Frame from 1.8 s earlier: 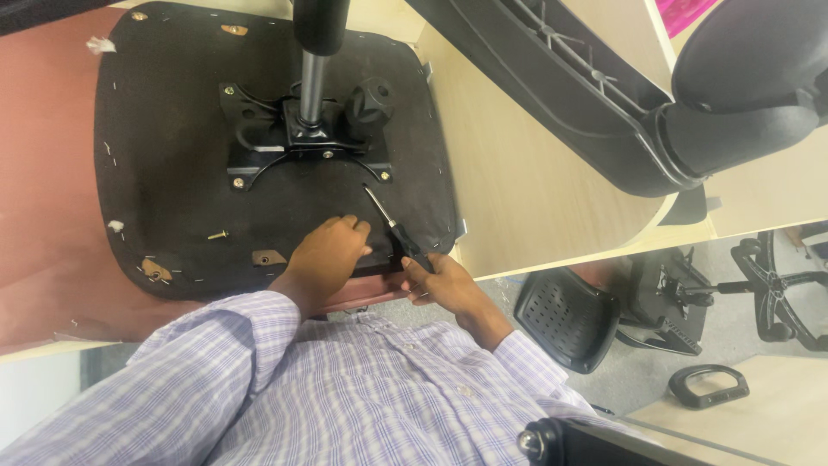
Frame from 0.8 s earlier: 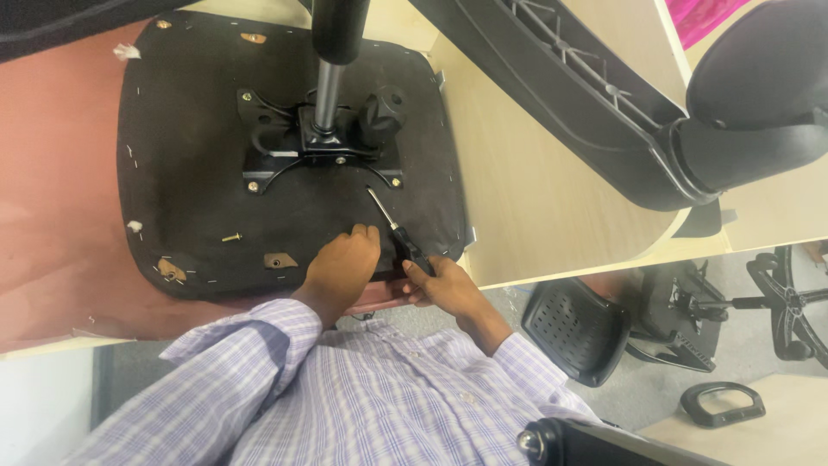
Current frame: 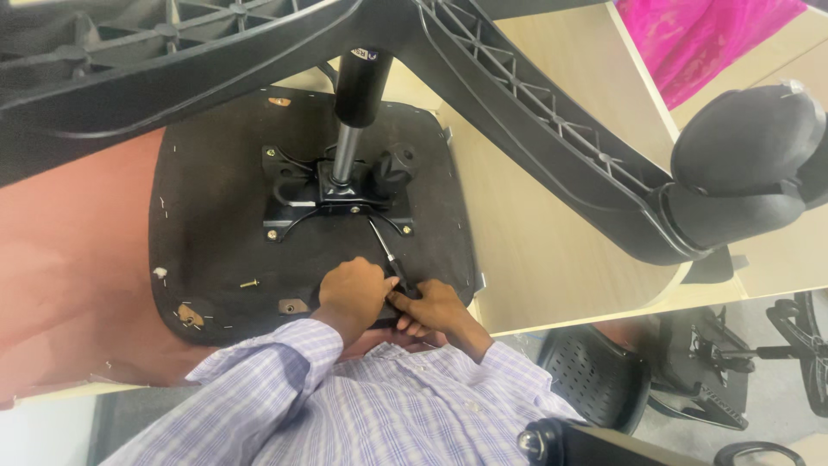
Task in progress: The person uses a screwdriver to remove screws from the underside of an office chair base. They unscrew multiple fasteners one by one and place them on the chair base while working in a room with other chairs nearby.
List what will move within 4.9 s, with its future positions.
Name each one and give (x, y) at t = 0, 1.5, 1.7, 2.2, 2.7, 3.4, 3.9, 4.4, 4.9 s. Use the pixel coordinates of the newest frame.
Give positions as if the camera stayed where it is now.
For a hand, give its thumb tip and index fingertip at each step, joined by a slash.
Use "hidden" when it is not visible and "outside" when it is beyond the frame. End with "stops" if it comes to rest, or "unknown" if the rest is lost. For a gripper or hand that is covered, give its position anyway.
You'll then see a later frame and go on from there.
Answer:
left hand: (393, 284)/(373, 291) (385, 296)/(379, 303) (392, 280)/(366, 302) (384, 302)/(376, 291) (384, 306)/(389, 294) (392, 286)/(373, 297) (358, 304)/(371, 291) (370, 299)/(374, 292) (374, 311)/(376, 309)

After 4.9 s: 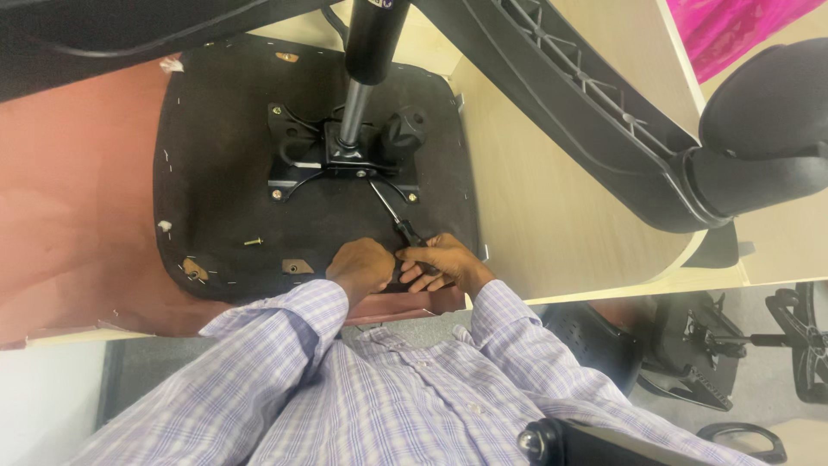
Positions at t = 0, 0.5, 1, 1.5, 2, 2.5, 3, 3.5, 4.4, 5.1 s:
left hand: (377, 274)/(379, 273) (387, 265)/(368, 257) (416, 300)/(386, 275) (383, 269)/(381, 273) (412, 298)/(387, 280) (382, 271)/(379, 272) (382, 251)/(377, 250) (378, 265)/(377, 263) (393, 267)/(388, 269) (389, 260)/(383, 264)

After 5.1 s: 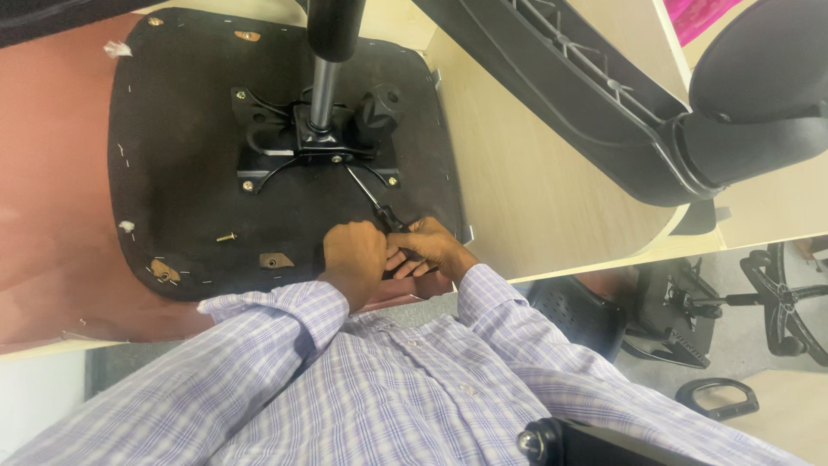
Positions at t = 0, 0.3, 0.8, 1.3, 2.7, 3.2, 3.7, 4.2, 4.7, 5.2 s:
black-handled screwdriver: (383, 212) (383, 213) (385, 212) (386, 212) (384, 212) (386, 211) (394, 220) (387, 213) (370, 221) (315, 200)
left hand: (375, 251)/(369, 256) (385, 238)/(359, 254) (352, 260)/(362, 254) (367, 250)/(373, 239) (352, 257)/(364, 247) (367, 261)/(368, 249) (401, 196)/(382, 202) (277, 221)/(261, 211) (245, 200)/(234, 192) (129, 40)/(217, 83)
right hand: (387, 245)/(391, 255) (386, 241)/(392, 255) (388, 242)/(394, 255) (387, 241)/(394, 253) (389, 243)/(393, 255) (390, 241)/(394, 254) (386, 243)/(393, 255) (387, 242)/(395, 255) (364, 247)/(378, 261) (318, 207)/(328, 207)

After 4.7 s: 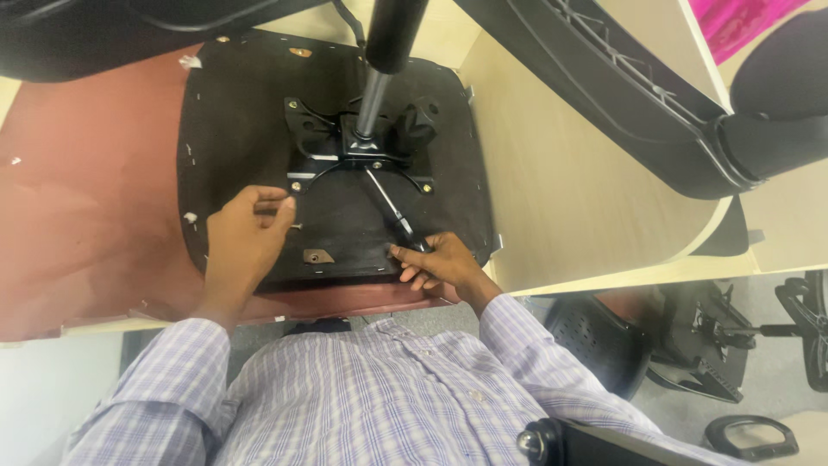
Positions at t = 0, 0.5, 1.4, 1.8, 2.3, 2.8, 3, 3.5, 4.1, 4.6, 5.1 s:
black-handled screwdriver: (402, 227) (356, 203) (361, 146) (403, 115) (523, 28) (536, 126) (514, 162) (342, 172) (305, 174) (293, 177) (285, 166)
black five-legged wheeled chair base: (569, 58) (569, 58) (569, 58) (569, 58) outside outside outside outside stops
brass screw: (296, 186) (296, 186) (296, 186) (296, 186) (296, 186) (296, 186) (296, 186) (296, 186) (296, 186) (295, 215) (295, 217)
left hand: (291, 200)/(281, 193) (224, 57)/(288, 94) (308, 96)/(326, 107) (435, 61)/(437, 12) (415, 91)/outside (387, 129)/(420, 104) (323, 94)/(360, 108) (239, 172)/(271, 155) (282, 223)/(276, 201) (283, 222)/(280, 201) (288, 214)/(290, 207)
right hand: (396, 251)/(408, 266) (359, 211)/(367, 211) (349, 148)/(361, 158) (400, 120)/(413, 107) (484, 24)/(480, 13) (566, 19)/outside (535, 48)/(510, 8) (346, 131)/(343, 126) (306, 157)/(317, 151) (271, 157)/(312, 162) (263, 160)/(281, 128)

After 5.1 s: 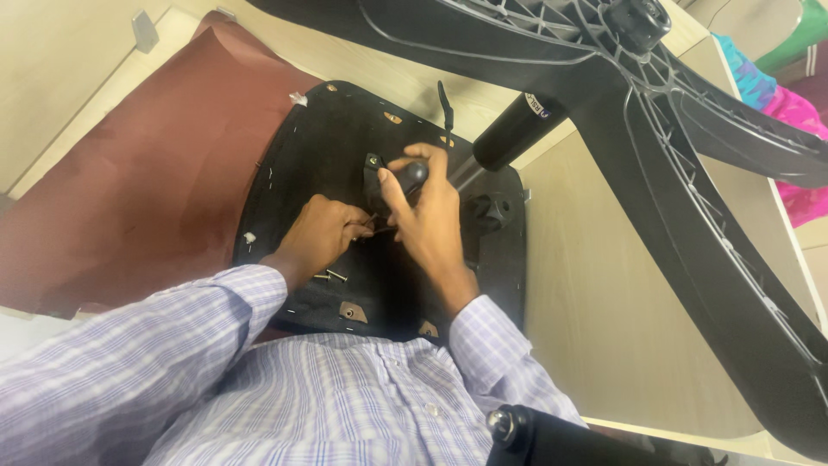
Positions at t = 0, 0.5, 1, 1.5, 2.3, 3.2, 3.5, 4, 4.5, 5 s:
black-handled screwdriver: (399, 189) (392, 196) (395, 190) (385, 190) (392, 187) (396, 191) (394, 192) (399, 192) (403, 191) (389, 203)
right hand: (386, 178)/(408, 159) (387, 183)/(400, 157) (379, 186)/(403, 163) (381, 195)/(379, 174) (374, 173)/(398, 169) (376, 175)/(405, 172) (373, 149)/(384, 178) (425, 133)/(399, 179) (400, 144)/(425, 187) (409, 136)/(423, 186)

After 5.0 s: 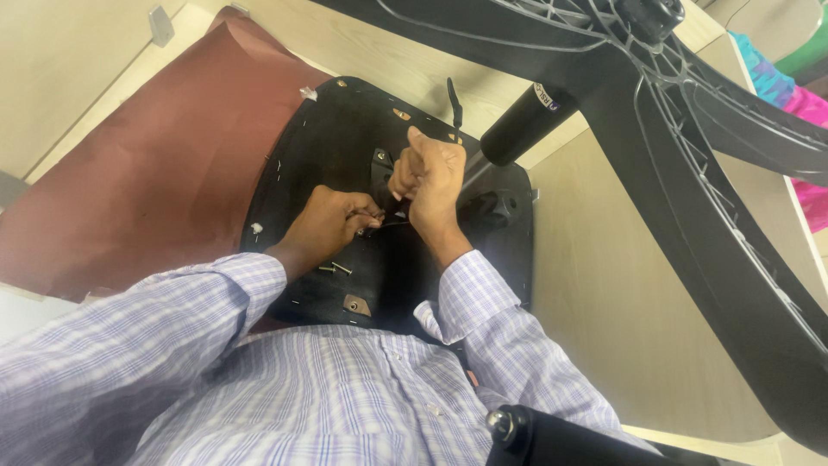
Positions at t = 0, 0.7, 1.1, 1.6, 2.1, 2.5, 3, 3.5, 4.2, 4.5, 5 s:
right hand: (418, 128)/(432, 180) (408, 140)/(435, 183) (406, 131)/(419, 182) (402, 115)/(405, 160) (433, 125)/(414, 165) (386, 117)/(414, 163) (429, 120)/(430, 161) (411, 120)/(436, 164) (396, 123)/(401, 165) (411, 120)/(428, 174) (428, 125)/(431, 177)

